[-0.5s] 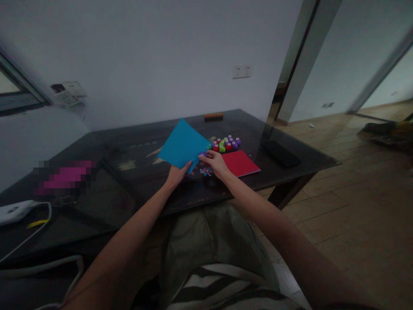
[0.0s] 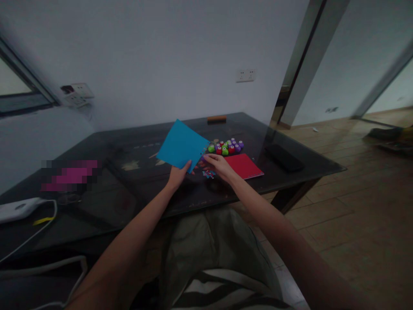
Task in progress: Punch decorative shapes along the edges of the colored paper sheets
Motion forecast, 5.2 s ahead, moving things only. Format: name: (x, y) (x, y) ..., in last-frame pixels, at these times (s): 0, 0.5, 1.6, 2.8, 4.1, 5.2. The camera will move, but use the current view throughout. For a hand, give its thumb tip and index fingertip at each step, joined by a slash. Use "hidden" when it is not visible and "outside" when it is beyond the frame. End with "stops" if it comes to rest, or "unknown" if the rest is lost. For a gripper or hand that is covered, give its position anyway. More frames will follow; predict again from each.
blue paper sheet: (183, 146) (183, 146) (186, 145) (186, 147) (203, 154) (240, 165)
purple craft punch: (205, 159) (210, 159) (212, 157) hidden hidden (213, 153)
left hand: (192, 161)/(193, 164) (192, 161)/(193, 164) (191, 161)/(191, 168) (188, 160)/(187, 166) (188, 158)/(184, 155) (224, 169)/(224, 163)
right hand: (204, 156)/(202, 158) (210, 151)/(206, 163) (210, 154)/(209, 159) (210, 152)/(212, 150) (216, 151)/(218, 149) (253, 159)/(250, 154)

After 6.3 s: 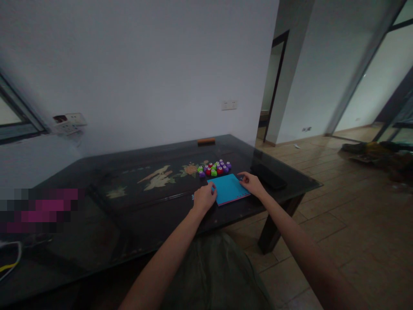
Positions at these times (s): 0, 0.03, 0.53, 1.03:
left hand: (215, 191)/(216, 189) (215, 191)/(216, 189) (229, 205)/(232, 200) (227, 204)/(233, 200)
right hand: (241, 182)/(238, 175) (241, 182)/(238, 175) (235, 175)/(231, 173) (227, 175)/(226, 174)

